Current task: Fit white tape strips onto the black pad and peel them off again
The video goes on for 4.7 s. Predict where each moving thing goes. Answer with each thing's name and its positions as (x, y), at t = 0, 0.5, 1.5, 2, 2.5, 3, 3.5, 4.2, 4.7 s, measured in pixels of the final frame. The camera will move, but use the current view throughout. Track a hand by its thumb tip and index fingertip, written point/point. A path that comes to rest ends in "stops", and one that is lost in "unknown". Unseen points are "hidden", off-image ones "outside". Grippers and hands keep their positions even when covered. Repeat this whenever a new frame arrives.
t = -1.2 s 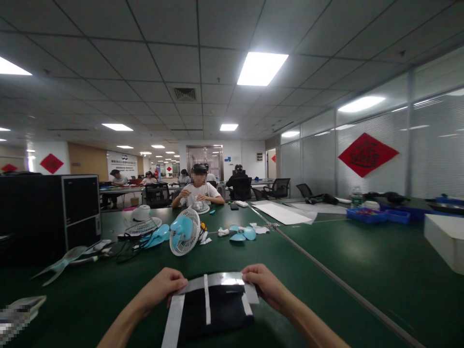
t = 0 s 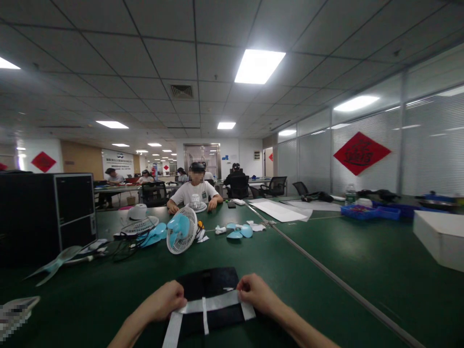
left hand: (186, 302)/(180, 310) (182, 305)/(182, 310) (193, 307)/(197, 309) (193, 308)/(197, 306) (191, 308)/(197, 307) (186, 310)/(191, 309) (179, 313)/(176, 308) (168, 307)/(165, 308) (146, 282)/(144, 287)
right hand: (242, 295)/(236, 294) (242, 296)/(236, 295) (229, 304)/(217, 309) (212, 333)/(206, 329) (209, 328)/(207, 328) (224, 303)/(217, 302) (244, 301)/(239, 296) (244, 291)/(239, 292) (210, 282)/(207, 272)

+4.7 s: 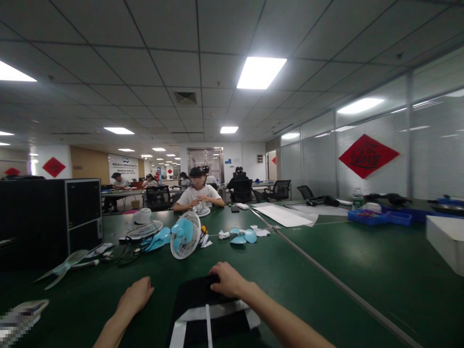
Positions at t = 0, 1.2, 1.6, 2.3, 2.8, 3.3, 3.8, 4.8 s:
black pad: (211, 309) (323, 288) stops
white E-shaped tape strip: (210, 311) (307, 276) (311, 282) (311, 282) (311, 282) (310, 280) (288, 244) (279, 276)
right hand: (214, 289)/(211, 278) (326, 269)/(328, 275) (330, 273)/(333, 279) (338, 302)/(341, 300) (336, 304)/(345, 306) (342, 299)/(338, 300) (312, 262)/(307, 260) unknown

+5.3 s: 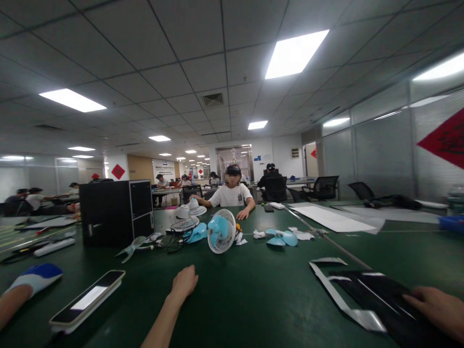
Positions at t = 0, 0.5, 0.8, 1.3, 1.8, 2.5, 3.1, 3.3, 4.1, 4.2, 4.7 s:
black pad: (388, 295) (376, 282) (299, 295) (261, 306) stops
white E-shaped tape strip: (332, 289) (332, 289) (332, 289) (332, 289) (332, 289) (329, 287) (342, 285) (352, 263) (254, 269) (253, 274) (258, 308)
left hand: (195, 276)/(195, 277) (196, 277)/(195, 278) (196, 277)/(195, 278) (196, 277)/(195, 278) (204, 277)/(202, 279) (220, 282)/(220, 284) (225, 287)/(223, 284) (224, 287)/(223, 284) (233, 269)/(235, 283) (235, 276)/(233, 286) (239, 307)/(231, 311)

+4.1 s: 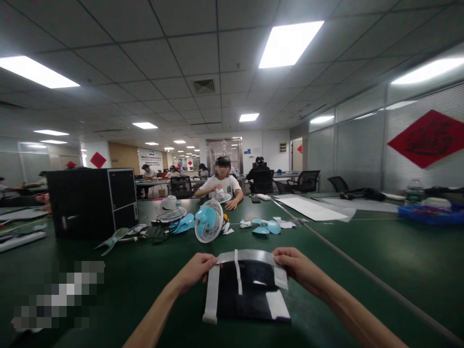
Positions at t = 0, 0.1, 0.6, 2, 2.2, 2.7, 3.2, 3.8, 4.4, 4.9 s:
white E-shaped tape strip: (239, 256) (239, 260) (243, 292) (242, 297) stops
left hand: (219, 257)/(221, 270) (221, 263)/(219, 273) (224, 292)/(216, 296) (221, 297)/(210, 301) (219, 297)/(209, 296) (222, 297)/(207, 296) (220, 297)/(208, 294) (223, 292)/(234, 299) (222, 296)/(234, 299) (224, 296)/(230, 296)
right hand: (273, 261)/(274, 265) (272, 264)/(272, 268) (282, 292)/(280, 293) (279, 296)/(276, 295) (282, 299)/(279, 296) (281, 298)/(277, 287) (280, 296)/(277, 287) (254, 301)/(242, 306) (251, 336)/(239, 324) (253, 298)/(247, 303)

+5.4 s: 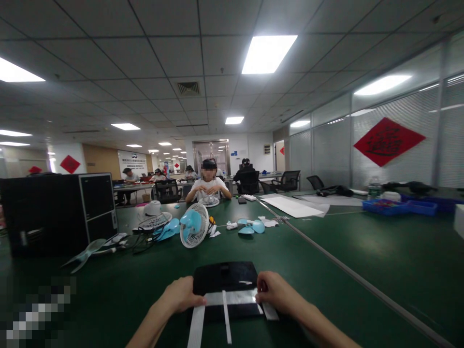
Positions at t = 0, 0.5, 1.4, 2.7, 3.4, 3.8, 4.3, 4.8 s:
black pad: (226, 290) (226, 290) (228, 292) (323, 271) (340, 285) stops
white E-shaped tape strip: (225, 298) (226, 298) (226, 298) (311, 260) (320, 273) stops
left hand: (204, 301)/(197, 294) (201, 302)/(193, 296) (174, 278)/(173, 280) stops
right hand: (259, 298)/(258, 291) (264, 299)/(258, 291) (246, 273)/(240, 268) (326, 251)/(324, 254) (340, 260)/(346, 267) (358, 291)/(367, 302) (352, 298)/(355, 296) (349, 292)/(345, 287)

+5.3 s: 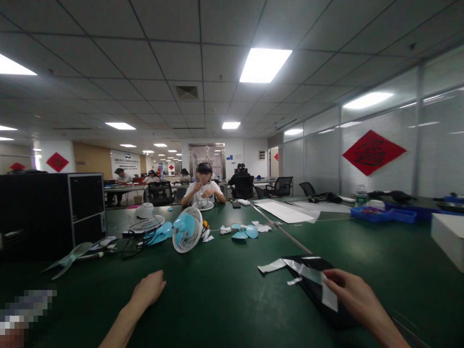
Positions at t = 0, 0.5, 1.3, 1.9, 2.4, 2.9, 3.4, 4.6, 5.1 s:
black pad: (328, 289) (328, 289) (326, 286) (338, 274) (273, 274) (217, 308) stops
white E-shaped tape strip: (305, 272) (279, 263) (283, 287) (283, 287) (283, 287) (283, 287) (283, 287) (292, 279) (299, 255)
left hand: (163, 282)/(162, 284) (163, 282)/(162, 284) (162, 282)/(162, 284) (164, 281)/(162, 286) (164, 281)/(162, 286) (170, 278)/(168, 281) (188, 310)/(191, 281) stops
right hand: (325, 276)/(320, 276) (308, 283)/(301, 279) (324, 273)/(324, 273) (345, 258)/(347, 263) (273, 248)/(271, 247) (215, 283)/(212, 278) (209, 292)/(207, 285) (316, 299)/(313, 304) (324, 283)/(320, 282)

